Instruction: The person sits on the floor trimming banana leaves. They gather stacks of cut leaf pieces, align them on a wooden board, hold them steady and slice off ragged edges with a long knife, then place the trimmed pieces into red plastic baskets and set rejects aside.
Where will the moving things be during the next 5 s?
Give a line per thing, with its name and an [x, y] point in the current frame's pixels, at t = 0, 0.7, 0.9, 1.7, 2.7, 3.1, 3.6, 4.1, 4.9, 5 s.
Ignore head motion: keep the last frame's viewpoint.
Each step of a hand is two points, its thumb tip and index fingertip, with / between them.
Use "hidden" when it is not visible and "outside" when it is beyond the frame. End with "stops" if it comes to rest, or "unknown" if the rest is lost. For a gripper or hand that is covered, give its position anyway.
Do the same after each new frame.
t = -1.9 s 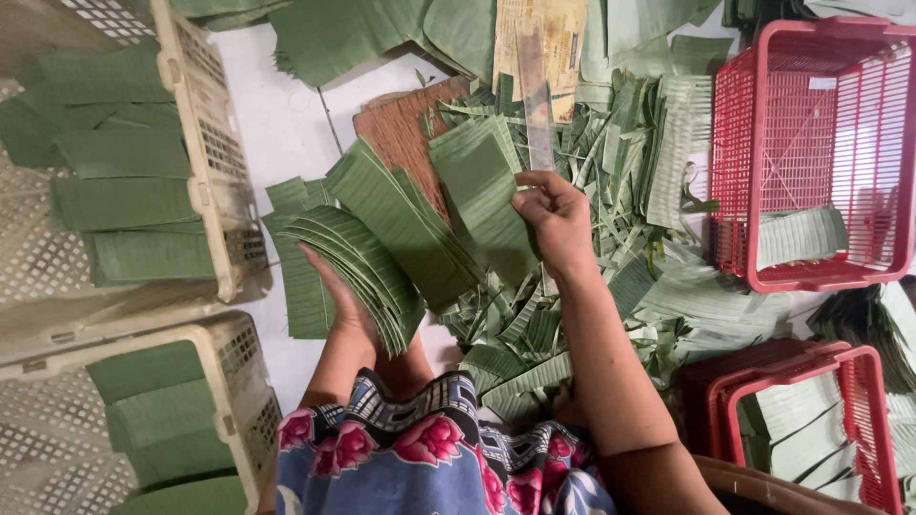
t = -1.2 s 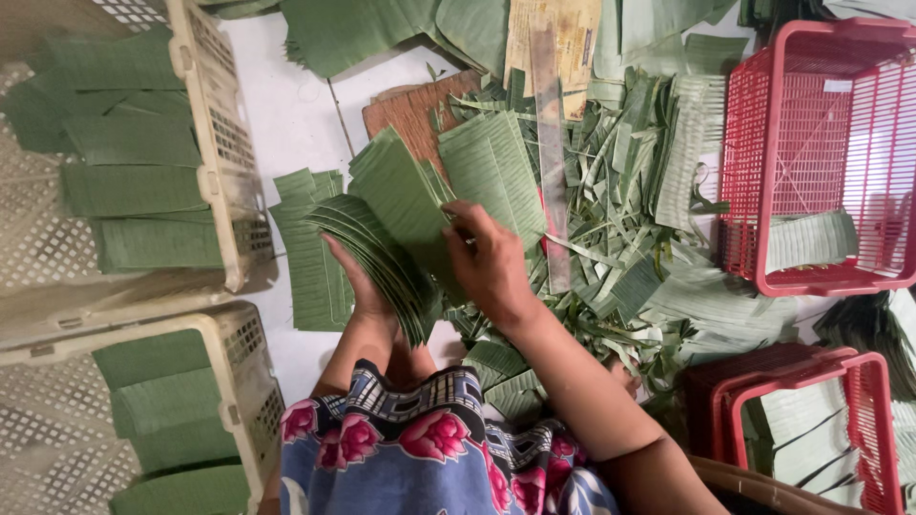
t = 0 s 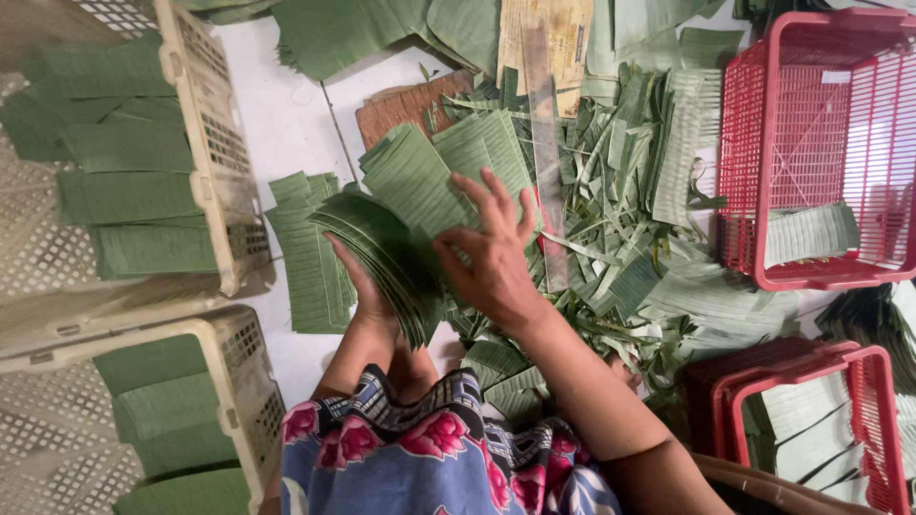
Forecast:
thick stack of cut banana leaf pieces: [396, 236] [399, 231] [402, 234] [406, 236] [396, 230] [392, 226] [400, 229] [403, 230] [361, 207] [359, 200]
small stack of green banana leaf pieces: [490, 162] [490, 162] [490, 162] [490, 162] [490, 162] [490, 162] [490, 162] [490, 162] [475, 178] [473, 175]
left hand: [325, 239]/[384, 202] [333, 240]/[387, 210] [332, 242]/[385, 213] [342, 239]/[400, 215] [325, 236]/[383, 208] [323, 237]/[379, 205] [333, 236]/[390, 209] [351, 232]/[389, 213] [357, 214]/[338, 184] [353, 212]/[335, 186]
right hand: [439, 253]/[444, 245] [427, 271]/[428, 232] [449, 246]/[445, 215] [428, 261]/[436, 243] [419, 280]/[422, 246] [431, 285]/[444, 259] [403, 303]/[417, 245] [426, 281]/[435, 244] [469, 208]/[523, 153] [465, 210]/[522, 153]

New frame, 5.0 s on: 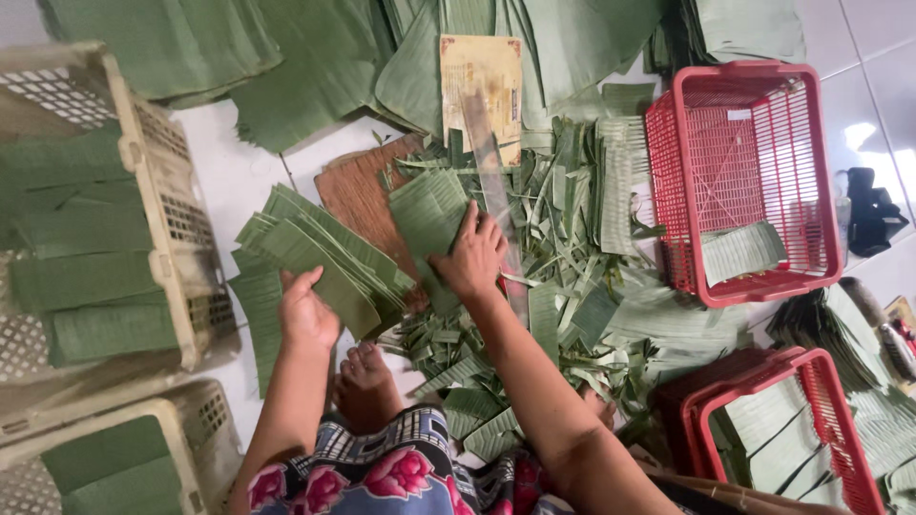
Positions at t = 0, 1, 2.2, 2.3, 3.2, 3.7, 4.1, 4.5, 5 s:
thick stack of cut banana leaf pieces: [323, 259] [310, 296] [350, 277] [353, 280] [360, 270] [372, 229] [374, 260] [372, 257] [397, 247]
small stack of green banana leaf pieces: [431, 226] [403, 215] [416, 125] stops
pale ribbed banana leaf pieces: [620, 183] [620, 183] [617, 154] [617, 150] [615, 204] [429, 277] hidden hidden hidden
left hand: [318, 271]/[299, 247] [317, 305]/[307, 279] [349, 290]/[341, 265] [349, 292]/[339, 264] [363, 283]/[344, 252] [379, 275]/[361, 240] [350, 256]/[372, 245] [363, 266]/[378, 247] [364, 275]/[330, 242]
right hand: [429, 259]/[476, 202] [424, 251]/[422, 216] [578, 189]/[622, 170] [581, 190]/[619, 168] [608, 229]/[642, 206] [430, 264]/[434, 224] [382, 282]/[398, 236] [392, 297]/[412, 231] [431, 281]/[441, 236]

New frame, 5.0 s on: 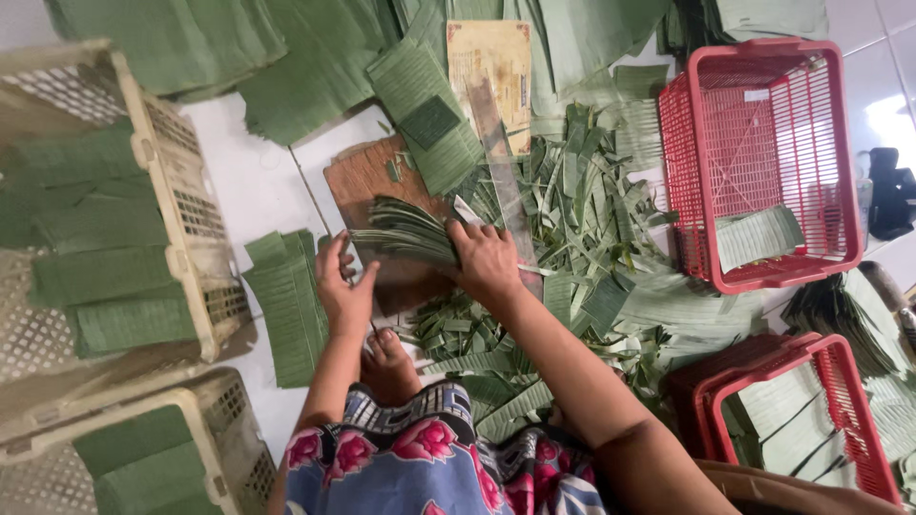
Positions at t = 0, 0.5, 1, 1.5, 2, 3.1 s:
thick stack of cut banana leaf pieces: [408, 237] [412, 236] [399, 255] [401, 244] [405, 241] [438, 266]
left hand: [375, 266]/[341, 233] [379, 250]/[376, 243] [420, 306]/[347, 228] [412, 271]/[406, 244] [397, 263]/[403, 237] [399, 270]/[401, 258]
right hand: [442, 270]/[451, 225] [440, 269]/[446, 222] [448, 252]/[434, 228] [445, 251]/[438, 225] [429, 269]/[436, 228] [526, 203]/[537, 164]

